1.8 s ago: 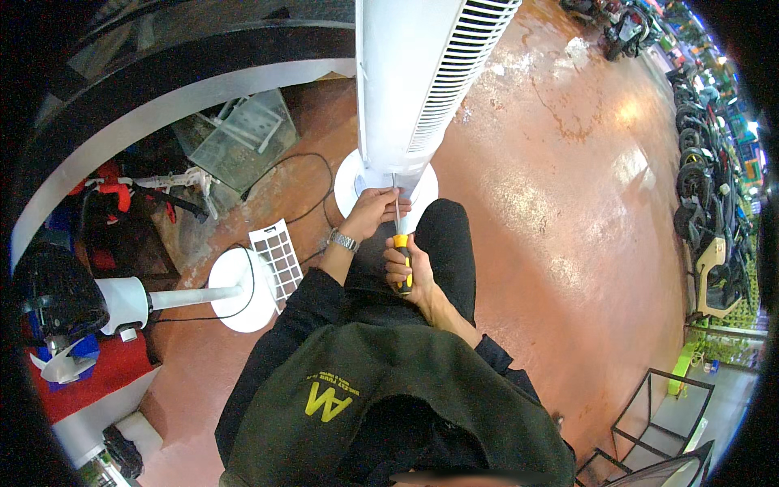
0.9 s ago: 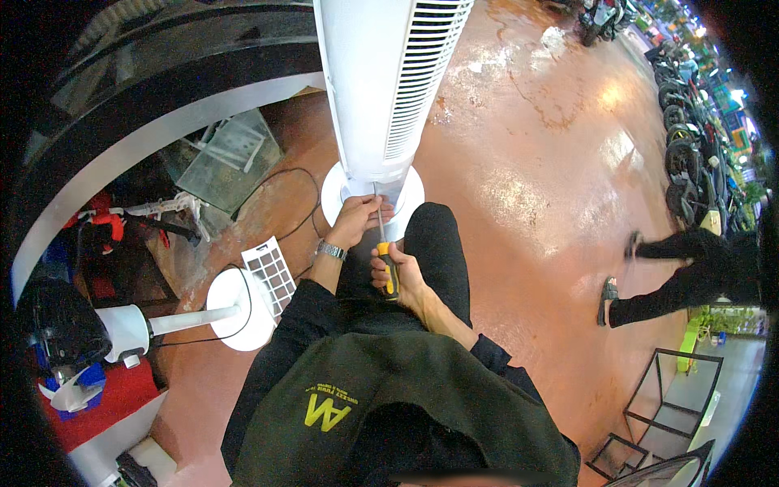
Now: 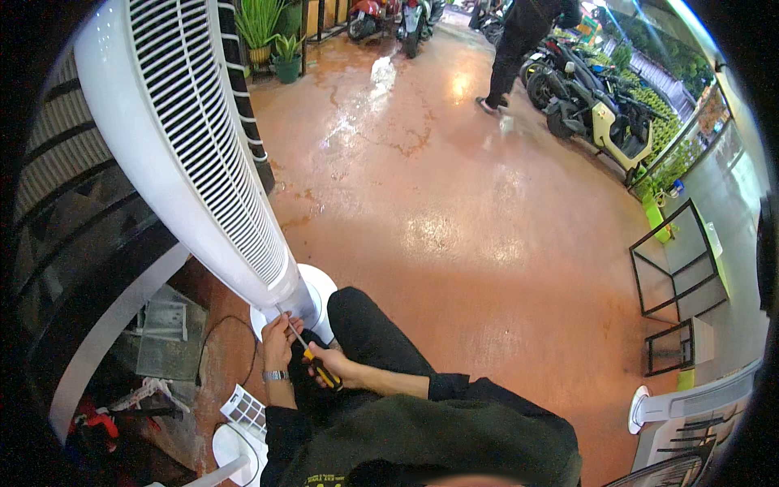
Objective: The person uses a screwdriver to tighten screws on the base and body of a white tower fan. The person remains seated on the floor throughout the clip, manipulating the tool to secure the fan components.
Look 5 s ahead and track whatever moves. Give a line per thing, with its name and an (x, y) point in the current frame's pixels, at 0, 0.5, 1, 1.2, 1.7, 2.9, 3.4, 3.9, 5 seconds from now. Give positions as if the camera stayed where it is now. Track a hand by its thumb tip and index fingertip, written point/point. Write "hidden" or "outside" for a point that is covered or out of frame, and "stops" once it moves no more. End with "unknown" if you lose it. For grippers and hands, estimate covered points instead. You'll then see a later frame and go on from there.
yellow and black screwdriver: (309, 353) (311, 348) (317, 347) (313, 347) (311, 347) (315, 343) (317, 342) (319, 338) (319, 347)
right hand: (309, 343)/(305, 362) (307, 349)/(313, 358) (311, 352)/(318, 358) (315, 341)/(308, 357) (311, 345)/(311, 358) (314, 344)/(317, 353) (312, 346)/(321, 353) (317, 341)/(326, 349) (317, 352)/(320, 354)

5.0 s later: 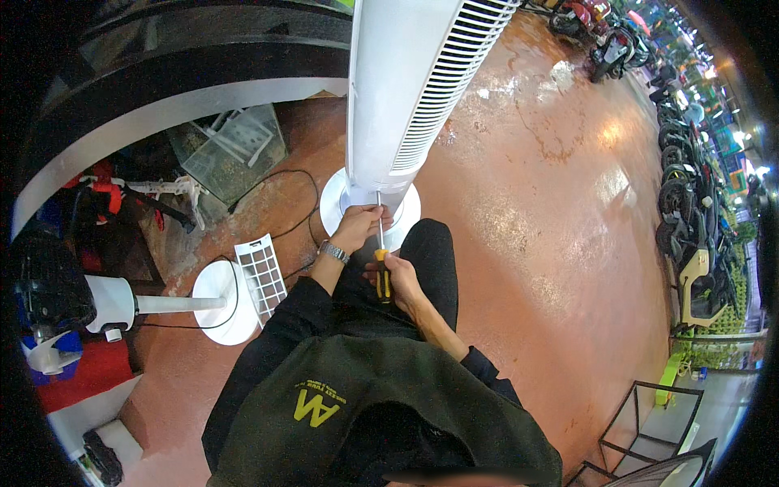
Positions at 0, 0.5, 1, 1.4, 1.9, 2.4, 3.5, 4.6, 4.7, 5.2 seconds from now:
yellow and black screwdriver: (382, 251) (381, 245) (385, 247) (386, 246) (388, 246) (381, 245) (476, 284) (422, 272) (421, 271) (434, 271)
left hand: (383, 207)/(387, 209) (383, 202)/(388, 205) (382, 201)/(388, 204) (384, 201)/(386, 202) (385, 201)/(386, 202) (382, 203)/(386, 205) (297, 260)/(290, 259) (368, 209)/(367, 208) (380, 204)/(385, 200) (397, 198)/(406, 199)
right hand: (379, 254)/(377, 258) (382, 256)/(377, 259) (389, 260)/(386, 254) (383, 262)/(388, 254) (377, 269)/(388, 258) (377, 260)/(380, 259) (474, 281)/(467, 298) (425, 278)/(420, 279) (422, 278)/(417, 279) (434, 279)/(437, 272)

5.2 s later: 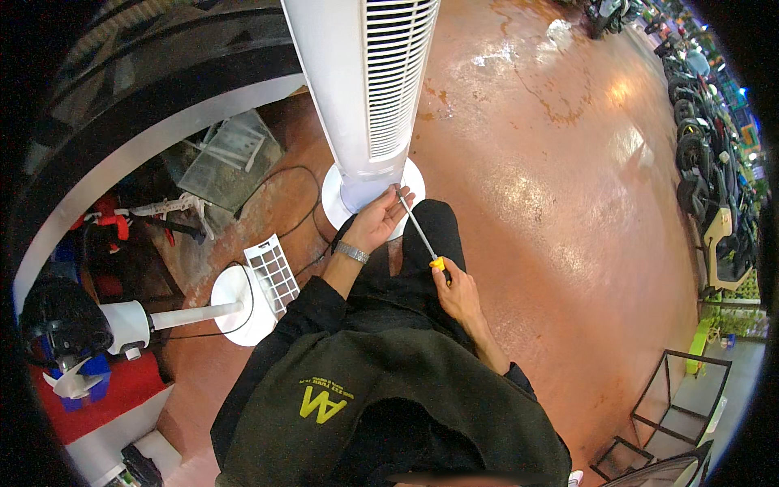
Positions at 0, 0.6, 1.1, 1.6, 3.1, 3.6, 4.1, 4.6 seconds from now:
yellow and black screwdriver: (436, 259) (426, 260) (417, 247) (410, 240) (405, 239) (406, 238) (403, 239) (410, 236)
right hand: (436, 268)/(441, 259) (434, 262)/(415, 266) (418, 251)/(411, 262) (411, 244)/(404, 261) (408, 251)/(401, 248) (412, 248)/(404, 248) (403, 252)/(403, 246) (407, 245)/(409, 244)

